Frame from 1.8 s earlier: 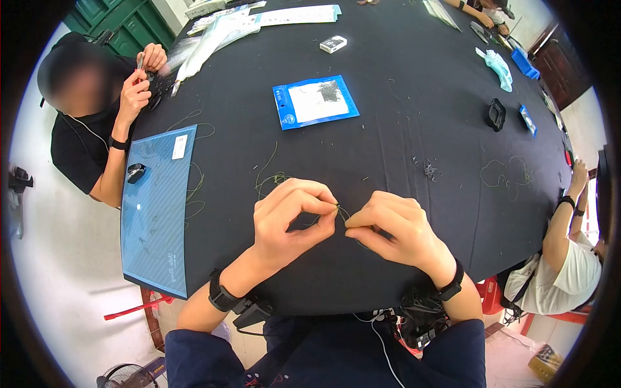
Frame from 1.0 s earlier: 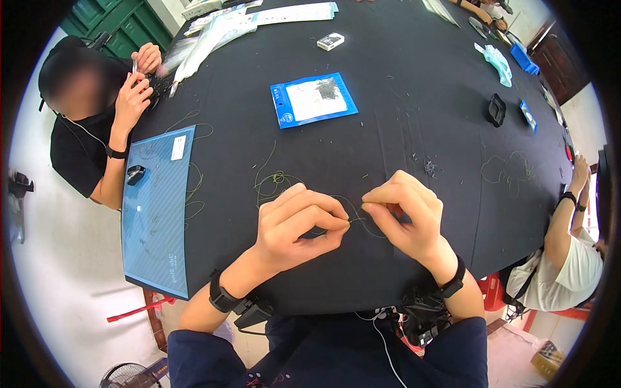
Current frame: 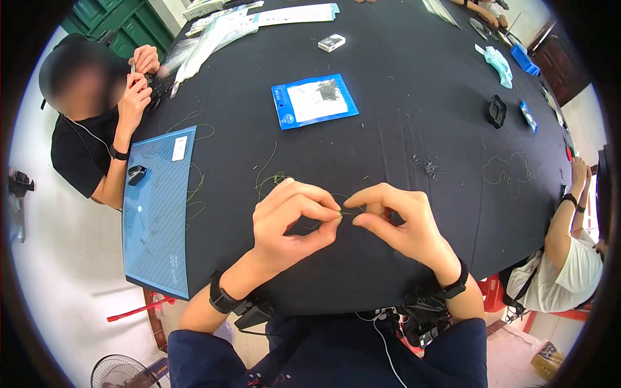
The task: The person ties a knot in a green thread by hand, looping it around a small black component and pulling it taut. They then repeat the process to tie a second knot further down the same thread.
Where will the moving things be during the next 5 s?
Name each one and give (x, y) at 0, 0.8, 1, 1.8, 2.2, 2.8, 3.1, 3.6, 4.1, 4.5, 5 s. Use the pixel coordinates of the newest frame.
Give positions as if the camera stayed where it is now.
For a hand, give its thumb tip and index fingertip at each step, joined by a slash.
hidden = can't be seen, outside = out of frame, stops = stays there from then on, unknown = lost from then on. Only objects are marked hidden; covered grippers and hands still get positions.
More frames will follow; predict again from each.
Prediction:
thin green thread: (346, 212) (346, 213) (355, 216) (348, 214) (348, 210) (347, 214) (354, 219) (345, 214) (351, 216) (353, 223) (359, 223)
left hand: (331, 217)/(331, 216) (330, 214)/(329, 212) (334, 221)/(334, 220) (336, 221)/(337, 218) (333, 221)/(332, 215) (330, 216)/(330, 213) (336, 223)/(338, 219) (333, 218)/(333, 216) (339, 219)/(339, 218) (342, 225)/(342, 224) (344, 226)/(344, 224)
right hand: (354, 220)/(356, 206) (355, 228)/(363, 221) (364, 212)/(368, 206) (356, 217)/(359, 209) (360, 212)/(361, 206) (358, 230)/(362, 225) (362, 215)/(366, 208) (350, 229)/(357, 224) (357, 228)/(361, 223) (353, 221)/(356, 218) (362, 218)/(366, 214)

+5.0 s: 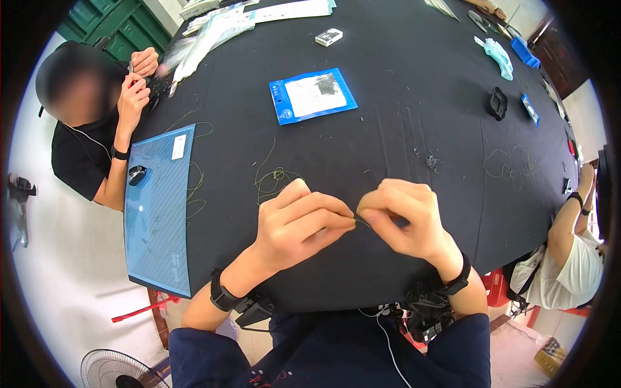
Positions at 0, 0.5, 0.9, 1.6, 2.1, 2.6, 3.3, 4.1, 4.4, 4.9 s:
thin green thread: (358, 219) (342, 209) (361, 226) (340, 210) (357, 229) (359, 214) (342, 203) (337, 226) (339, 228) (341, 217)
left hand: (343, 222)/(343, 220) (332, 206)/(329, 205) (352, 238)/(346, 237) (331, 200)/(326, 200) (352, 237)/(344, 236) (340, 214)/(336, 213) (316, 184)/(313, 187) (316, 195)/(310, 196) stops
right hand: (361, 214)/(365, 210) (344, 239)/(348, 234) (360, 209)/(365, 205) (343, 247)/(350, 239) (356, 208)/(361, 204) (371, 195)/(370, 206) (365, 229)/(360, 237) (356, 259)/(351, 260) (352, 265)/(353, 261) (356, 249)/(350, 242)

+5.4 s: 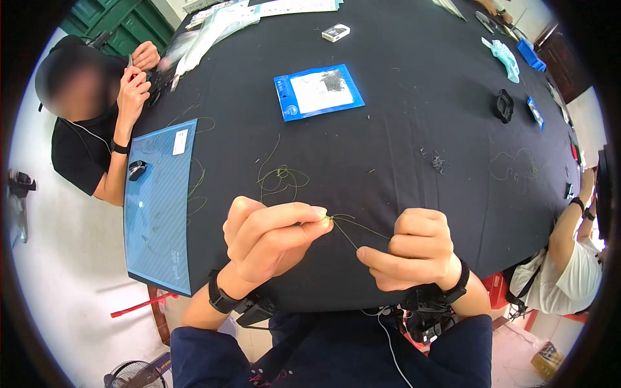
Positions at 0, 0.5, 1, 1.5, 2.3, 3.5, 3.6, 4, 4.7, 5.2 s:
thin green thread: (349, 226) (362, 224) (366, 251) (358, 232) (350, 229) (347, 210) (342, 211) (354, 231) (365, 231) (364, 228)
left hand: (327, 219)/(322, 221) (333, 223)/(338, 226) (357, 251)/(356, 251) (339, 219)/(345, 220) (336, 220)/(340, 221) (359, 249)/(354, 248) (359, 248)/(354, 246) (345, 226)/(343, 227) (345, 223)/(345, 222) (362, 251)/(360, 245)
right hand: (368, 255)/(365, 253) (373, 255)/(370, 252) (355, 225)/(356, 220) (359, 264)/(361, 262) (343, 260)/(346, 255) (354, 221)/(357, 218) (352, 227)/(354, 224) (347, 253)/(349, 249) (374, 249)/(375, 250) (363, 214)/(366, 212)

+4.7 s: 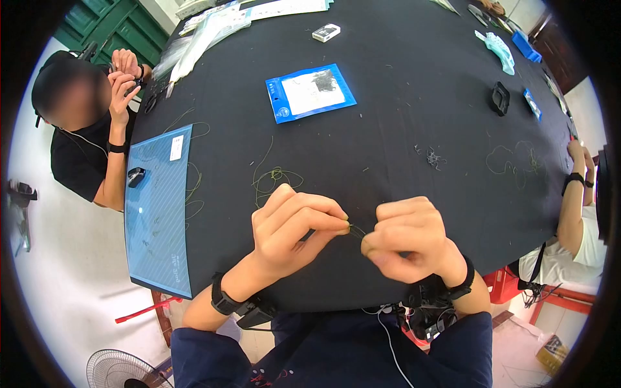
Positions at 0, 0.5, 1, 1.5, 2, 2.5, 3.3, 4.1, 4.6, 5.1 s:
thin green thread: (357, 230) (357, 227) (353, 236) (294, 183) (313, 180) (371, 219) (334, 191) (325, 186) (328, 187) (344, 206)
left hand: (338, 223)/(337, 222) (356, 250)/(353, 245) (346, 233)/(342, 232) (250, 154)/(262, 149) (260, 152)/(270, 156) (350, 278)/(347, 275) (331, 218)/(329, 214) (333, 219)/(332, 213) (341, 223)/(338, 215) (334, 207)/(331, 206)
right hand: (367, 247)/(368, 249) (355, 213)/(358, 212) (343, 232)/(348, 232) (332, 235)/(333, 216) (346, 208)/(362, 216) (376, 170)/(378, 170) (355, 207)/(353, 200) (349, 224)/(350, 214) (356, 222)/(355, 216) (361, 213)/(362, 207)

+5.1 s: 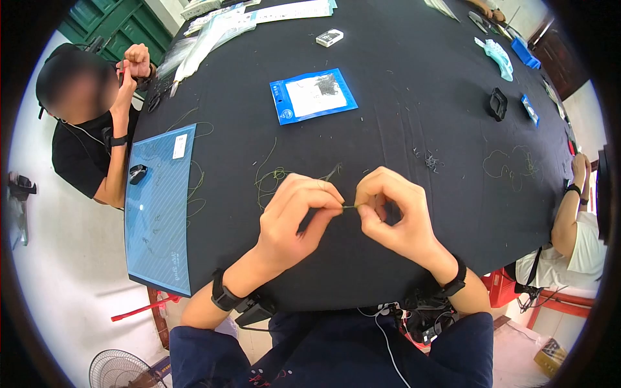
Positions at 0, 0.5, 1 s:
thin green thread: (345, 204) (327, 140) (326, 109)
left hand: (336, 205)/(333, 203) (231, 138)/(235, 137) (179, 132)/(188, 127)
right hand: (362, 211)/(362, 205) (411, 151)/(412, 143) (466, 123)/(466, 118)

